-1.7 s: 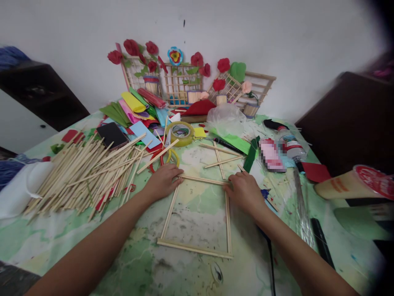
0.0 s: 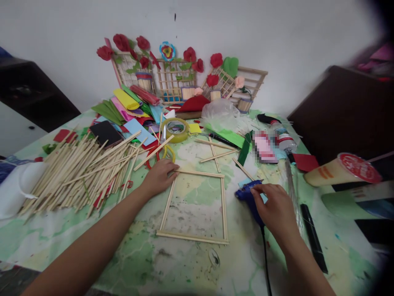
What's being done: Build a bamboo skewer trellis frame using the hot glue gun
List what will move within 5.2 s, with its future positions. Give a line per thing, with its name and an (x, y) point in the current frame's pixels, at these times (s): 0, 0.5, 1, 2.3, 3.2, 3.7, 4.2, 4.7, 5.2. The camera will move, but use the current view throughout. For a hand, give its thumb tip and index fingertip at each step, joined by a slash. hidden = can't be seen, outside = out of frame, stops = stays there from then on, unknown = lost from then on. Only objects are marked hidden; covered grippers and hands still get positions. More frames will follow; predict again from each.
blue hot glue gun: (251, 197) (251, 195) (250, 194) (267, 200) (272, 208) (251, 209) (249, 205) (256, 205) (258, 204)
pair of bamboo skewers: (192, 238) (192, 238) (192, 238) (192, 238) (192, 238) (192, 238) (203, 241) (199, 237) (184, 211)
pair of bamboo skewers: (200, 173) (212, 185) stops
left hand: (178, 172)/(180, 169) (178, 173)/(180, 170) (176, 171)/(179, 169) (242, 173)/(245, 169) (240, 152)/(246, 149) (178, 187)/(177, 185) (207, 253)/(203, 245) (203, 246)/(199, 246) (207, 210)/(202, 213)
right hand: (253, 190)/(252, 191) (248, 202)/(257, 198) (249, 203)/(255, 203) (269, 209)/(261, 197) (270, 230)/(259, 212) (243, 220)/(241, 210) (244, 213)/(238, 209) (252, 213)/(243, 211) (257, 212)/(244, 210)

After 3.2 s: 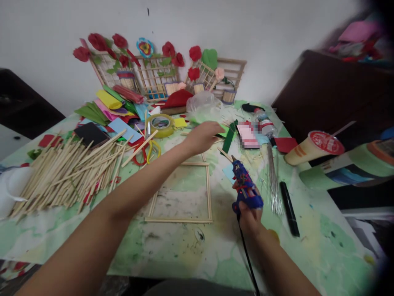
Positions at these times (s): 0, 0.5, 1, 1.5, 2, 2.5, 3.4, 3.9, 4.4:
blue hot glue gun: (245, 185) (229, 189) (227, 185) (233, 185) (234, 183) (232, 196) (230, 193) stops
pair of bamboo skewers: (179, 220) (179, 220) (189, 222) (186, 221) (166, 196) (183, 206) (182, 210) stops
left hand: (219, 140)/(224, 136) (161, 176)/(162, 176) (189, 230)/(186, 225) (187, 226)/(184, 226) (184, 191)/(181, 195) (193, 190)/(191, 198) (193, 197)/(192, 204) stops
right hand: (242, 203)/(235, 190) (221, 198)/(221, 191) (222, 193)/(219, 191) (229, 191)/(223, 192) (233, 191)/(224, 192) (234, 206)/(221, 202) (231, 203)/(222, 210) (228, 203)/(225, 212) (228, 203)/(225, 212)

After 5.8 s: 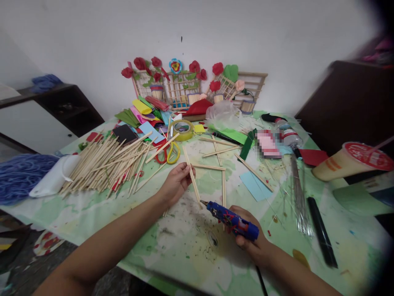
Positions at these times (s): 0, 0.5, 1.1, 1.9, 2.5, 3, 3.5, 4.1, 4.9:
blue hot glue gun: (231, 220) (230, 220) (228, 219) (229, 220) (254, 201) (258, 186) (257, 185) stops
pair of bamboo skewers: (193, 178) (194, 180) (191, 175) (191, 174) (176, 154) (198, 219) (195, 222) stops
left hand: (192, 166)/(192, 168) (194, 167)/(193, 169) (191, 165)/(191, 166) (189, 164)/(189, 165) (181, 162)/(182, 158) (201, 219)/(205, 219) (203, 219)/(203, 223) (203, 220)/(200, 221) (201, 219)/(199, 221)

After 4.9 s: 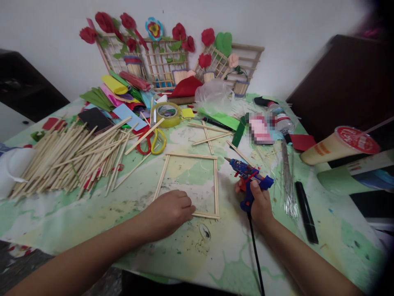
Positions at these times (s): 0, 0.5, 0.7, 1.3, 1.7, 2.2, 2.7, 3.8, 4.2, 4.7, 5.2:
blue hot glue gun: (249, 174) (250, 175) (249, 175) (249, 176) (249, 176) (248, 175) (246, 176) (249, 174) (241, 165) (231, 162) (233, 159)
left hand: (193, 213)/(190, 214) (193, 215)/(191, 216) (195, 221)/(192, 213) (164, 209)/(167, 200) (150, 215)/(158, 202) (151, 213)/(156, 209) (154, 220)/(165, 196) (198, 210)/(201, 186) (189, 164)/(190, 153) (192, 161)/(194, 157) (193, 155)/(196, 156)
right hand: (252, 180)/(241, 186) (252, 180)/(242, 187) (252, 180)/(241, 186) (250, 180)/(241, 186) (248, 181)/(240, 185) (248, 181)/(239, 185) (248, 180)/(239, 186) (253, 179)/(241, 185) (244, 167)/(232, 174) (233, 170)/(223, 174) (236, 164)/(224, 169)

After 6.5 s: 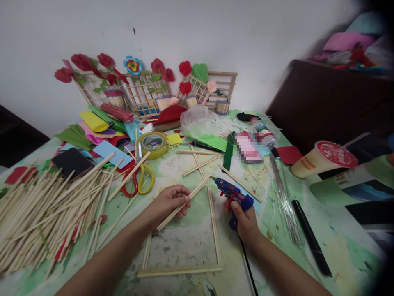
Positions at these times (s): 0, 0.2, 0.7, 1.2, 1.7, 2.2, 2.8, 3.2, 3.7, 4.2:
blue hot glue gun: (233, 194) (233, 195) (232, 196) (228, 204) (213, 232) (210, 238) (208, 237) (210, 232) (208, 239) (229, 211)
pair of bamboo skewers: (183, 203) (183, 203) (183, 202) (182, 192) (185, 193) (180, 187) (180, 187) (182, 189) (180, 187) (186, 198)
left hand: (192, 197)/(190, 196) (192, 197)/(190, 196) (192, 196)/(189, 194) (188, 188)/(189, 184) (186, 188)/(190, 183) (182, 184)/(184, 178) (181, 184)/(183, 178) (184, 187)/(186, 181) (183, 185)/(184, 179) (190, 196)/(193, 190)
right hand: (233, 201)/(229, 213) (232, 202)/(231, 214) (229, 204)/(231, 214) (227, 216)/(220, 213) (218, 263)/(210, 245) (213, 266)/(210, 252) (210, 259)/(212, 252) (212, 254)/(213, 249) (209, 261)/(209, 254) (230, 224)/(223, 222)

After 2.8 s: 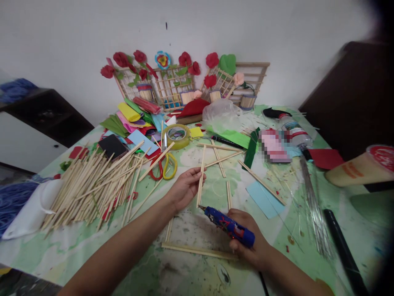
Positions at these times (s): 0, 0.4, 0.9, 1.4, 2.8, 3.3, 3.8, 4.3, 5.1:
blue hot glue gun: (228, 226) (230, 223) (228, 228) (251, 207) (260, 196) (260, 195) (254, 200) (265, 192) (265, 190)
pair of bamboo skewers: (201, 177) (203, 179) (202, 177) (208, 188) (209, 197) (209, 197) (209, 196) (198, 165) (205, 181)
left hand: (203, 175)/(205, 170) (206, 177)/(208, 172) (204, 175)/(206, 171) (212, 186)/(214, 182) (213, 196)/(218, 193) (213, 196)/(217, 193) (213, 195)/(218, 192) (194, 172)/(198, 168) (201, 182)/(206, 182)
right hand: (231, 246)/(230, 241) (233, 242)/(232, 239) (229, 247)/(227, 242) (251, 219)/(242, 216) (256, 203)/(255, 213) (257, 202)/(254, 212) (250, 208)/(249, 214) (267, 195)/(255, 203) (267, 194)/(254, 202)

